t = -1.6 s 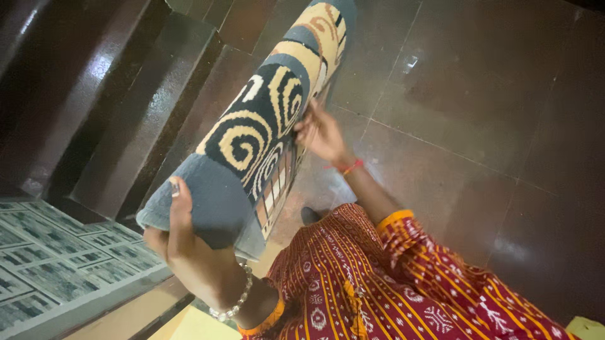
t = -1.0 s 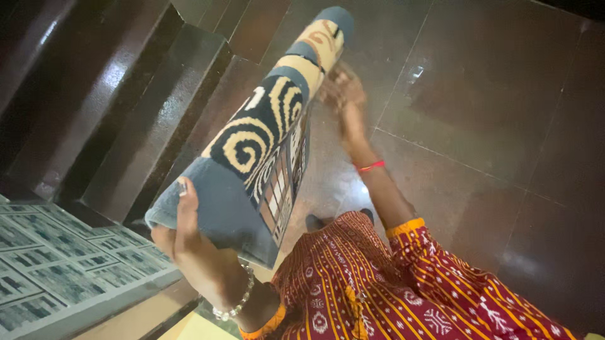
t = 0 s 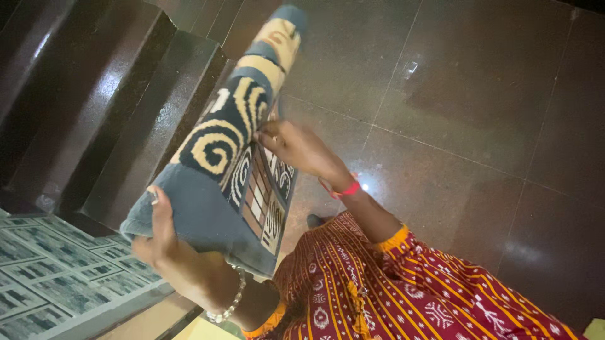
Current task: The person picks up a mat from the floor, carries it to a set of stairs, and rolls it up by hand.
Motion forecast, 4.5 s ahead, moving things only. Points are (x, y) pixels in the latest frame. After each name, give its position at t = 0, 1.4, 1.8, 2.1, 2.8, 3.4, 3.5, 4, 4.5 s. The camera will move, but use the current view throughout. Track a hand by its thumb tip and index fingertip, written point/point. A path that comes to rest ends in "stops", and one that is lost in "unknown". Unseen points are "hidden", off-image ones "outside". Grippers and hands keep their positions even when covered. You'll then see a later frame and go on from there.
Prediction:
grey patterned mat: (236, 151) (279, 155) (297, 154) (334, 135) (282, 126) (245, 102) (250, 94) (304, 11) (341, 11)
left hand: (188, 236)/(157, 196) (217, 175)/(218, 174) (217, 211)/(215, 192) (264, 236)/(263, 205) (246, 134)/(255, 141) (234, 145)/(220, 122) (232, 127)/(218, 101) (278, 77)/(262, 54) (281, 123)/(319, 86)
right hand: (265, 141)/(262, 138) (311, 122)/(322, 95) (328, 127)/(353, 102) (372, 86)/(404, 69) (352, 100)/(352, 89) (346, 172)/(342, 170) (346, 173)/(341, 167) outside (360, 160)/(359, 173)

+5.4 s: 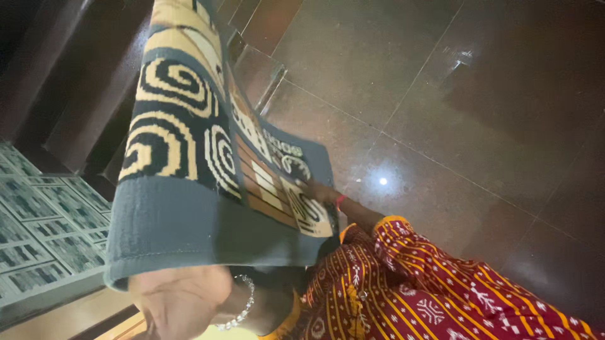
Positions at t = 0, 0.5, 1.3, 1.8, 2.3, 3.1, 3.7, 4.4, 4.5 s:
grey patterned mat: (213, 146) (201, 165) (174, 171) (184, 153) (190, 137) (246, 135) (214, 152) stops
left hand: (132, 268)/(146, 212) (138, 304)/(149, 241) outside/(134, 258) (141, 287)/(176, 221) (206, 214)/(212, 197) (216, 190)/(220, 172) (160, 294)/(194, 230) outside/(166, 240) outside/(169, 252)
right hand: (295, 181)/(299, 167) (309, 34)/(314, 1) (297, 218)/(299, 199) (266, 265)/(247, 191) (270, 195)/(245, 168) (289, 170)/(274, 115) (301, 215)/(299, 198) (260, 80)/(263, 30) (243, 122)/(240, 90)

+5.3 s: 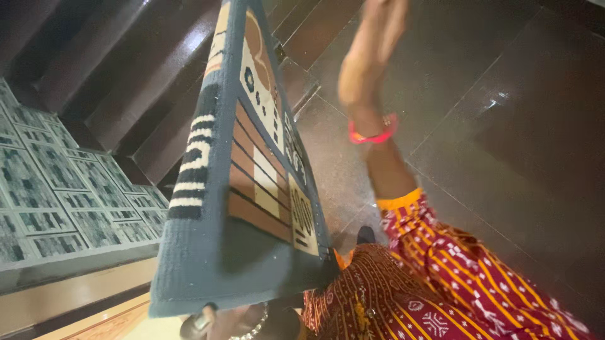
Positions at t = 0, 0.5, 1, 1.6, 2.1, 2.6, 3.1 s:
grey patterned mat: (246, 165) (240, 170) (248, 140) (220, 166) (232, 165) (247, 155) (270, 172)
left hand: (203, 293)/(196, 245) (222, 243)/(205, 235) (228, 227)/(227, 223) (200, 256)/(203, 264) (211, 256)/(205, 258) (236, 237)/(223, 235) (261, 257)/(235, 209)
right hand: (365, 15)/outside (315, 189)/(315, 188) (295, 120)/(287, 75) (330, 216)/(325, 206) (244, 206)/(234, 164) (311, 212)/(309, 196) (269, 127)/(244, 99)

